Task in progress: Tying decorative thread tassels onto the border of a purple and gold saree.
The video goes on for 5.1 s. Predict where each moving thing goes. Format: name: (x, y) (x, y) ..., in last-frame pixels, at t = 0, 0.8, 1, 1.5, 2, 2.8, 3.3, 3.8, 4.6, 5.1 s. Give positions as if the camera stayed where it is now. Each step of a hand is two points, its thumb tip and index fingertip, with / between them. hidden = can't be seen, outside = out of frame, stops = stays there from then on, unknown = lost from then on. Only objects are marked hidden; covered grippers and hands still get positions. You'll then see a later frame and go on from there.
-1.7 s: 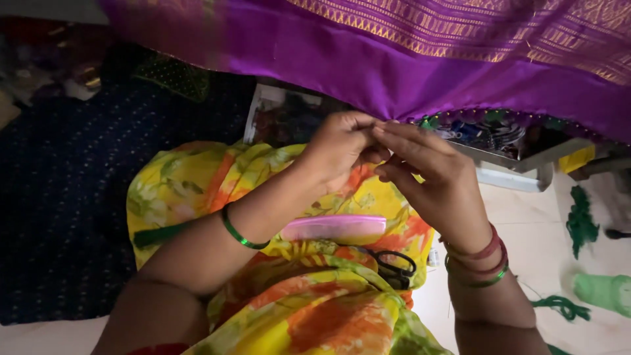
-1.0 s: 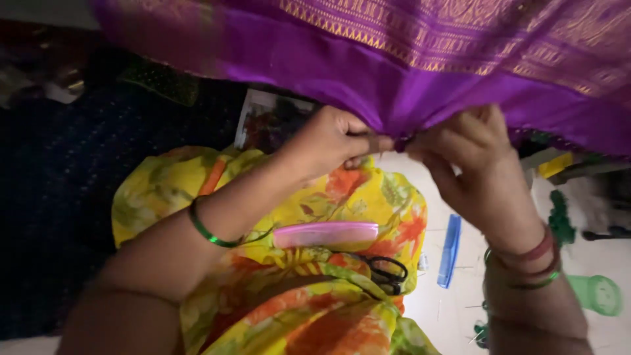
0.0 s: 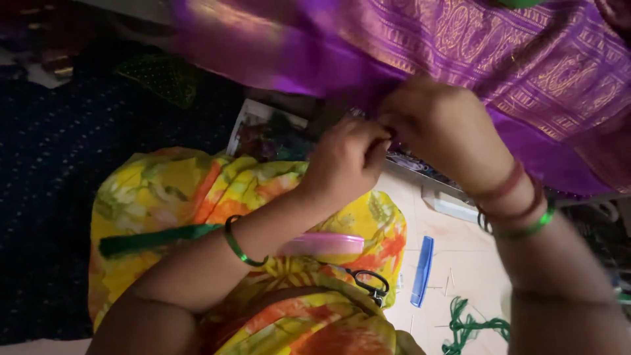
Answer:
purple and gold saree: (429, 59) (432, 69) (444, 63) (425, 67) (440, 69) (422, 76) (420, 78) (418, 73) (427, 74) (419, 72)
thin gold thread: hidden hidden hidden hidden hidden hidden (382, 144) (382, 139) (384, 130) (386, 152)
left hand: (384, 146)/(382, 138) (374, 152)/(373, 145) (373, 143)/(372, 142) (369, 152)/(371, 147) (362, 153)/(368, 142) (381, 163)/(371, 154) (374, 144)/(367, 137) (382, 161)/(382, 155) (376, 152)/(371, 151) (379, 159)/(377, 156)
right hand: (393, 118)/(395, 111) (408, 157)/(397, 146) (389, 116)/(386, 117) (407, 153)/(408, 143) (383, 129)/(381, 125) (393, 148)/(392, 155) (393, 150)/(394, 155) (391, 146)/(401, 145) (394, 160)/(395, 147) (395, 163)/(399, 154)

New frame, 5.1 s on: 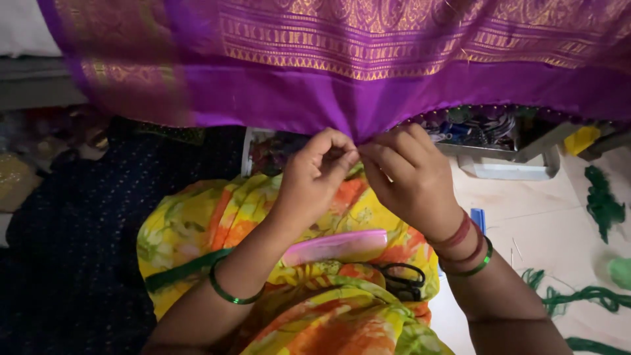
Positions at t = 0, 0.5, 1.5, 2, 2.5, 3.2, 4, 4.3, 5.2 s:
purple and gold saree: (368, 59) (368, 60) (364, 59) (374, 63) (372, 62) (375, 62) (372, 58) (377, 60) (387, 61)
dark purple thread bundle: hidden hidden hidden (351, 159) (354, 160) (349, 164) (333, 158) (335, 166) (361, 166)
thin gold thread: (357, 148) hidden hidden (356, 148) (357, 149) (360, 149) (353, 136) (350, 132) (375, 150)
left hand: (355, 156)/(353, 154) (344, 170)/(346, 165) (351, 156)/(376, 121) (329, 146)/(331, 145) (342, 145)/(338, 138) (347, 138)/(340, 141) (359, 150)/(356, 148) (350, 151)/(349, 147) (348, 144)/(341, 146)
right hand: (367, 158)/(365, 149) (383, 136)/(375, 132) (368, 160)/(369, 158) (373, 156)/(376, 152) (374, 158)/(377, 153) (389, 158)/(371, 148) (385, 142)/(383, 126) (366, 147)/(360, 140) (400, 150)/(406, 146)

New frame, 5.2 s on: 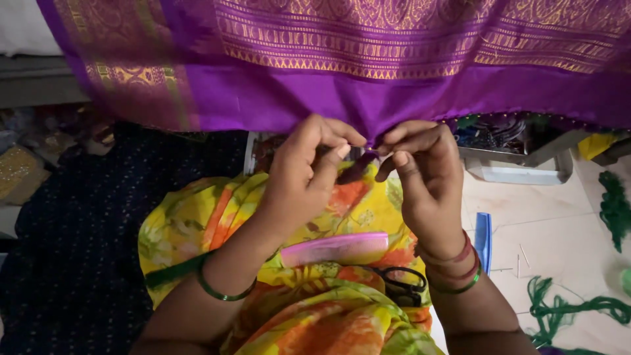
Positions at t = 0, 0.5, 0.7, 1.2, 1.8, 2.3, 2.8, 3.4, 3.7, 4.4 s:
purple and gold saree: (383, 59) (364, 53) (354, 51) (359, 44) (367, 38) (367, 29) (367, 32) (370, 31) (375, 31) (377, 33)
black-handled scissors: (385, 279) (385, 279) (385, 279) (372, 269) (412, 281) (430, 212) (411, 200) (446, 187) (443, 171) (419, 153)
dark purple thread bundle: (357, 168) (343, 150) (343, 150) (335, 143) (343, 135) (342, 125) (345, 131) (338, 145) (347, 133) (342, 141)
thin gold thread: (371, 151) (344, 144) (346, 154) (340, 138) (343, 128) (341, 129) (339, 130) (346, 125) (350, 122) hidden
left hand: (344, 146)/(336, 148) (334, 156)/(330, 156) (344, 172)/(346, 168) (332, 152)/(327, 151) (335, 136)/(331, 136) (339, 128)/(331, 126) (329, 137)/(324, 137) (351, 118)/(356, 121) (348, 131)/(358, 135) (345, 137)/(355, 144)
right hand: (397, 151)/(404, 147) (383, 172)/(384, 172) (361, 189)/(352, 185) (379, 284)/(364, 266) (443, 306)/(432, 291) (443, 269)/(453, 259) (433, 248)/(436, 242) (464, 241)/(470, 226) (463, 228)/(483, 200) (450, 209)/(476, 175)

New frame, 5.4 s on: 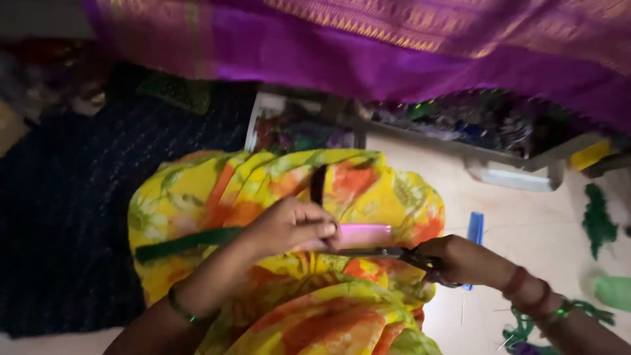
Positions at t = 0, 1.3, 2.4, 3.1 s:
purple and gold saree: (404, 35) (401, 44) stops
black-handled scissors: (396, 253) (383, 265) stops
dark purple thread bundle: (318, 184) (437, 148) (372, 157) (372, 150)
left hand: (329, 229)/(336, 236) (383, 120)/(367, 131) (362, 130)/(365, 130) (362, 135)/(366, 137)
right hand: (426, 280)/(414, 258) (465, 140)/(477, 144) (379, 145)/(371, 142) (374, 143)/(371, 139)

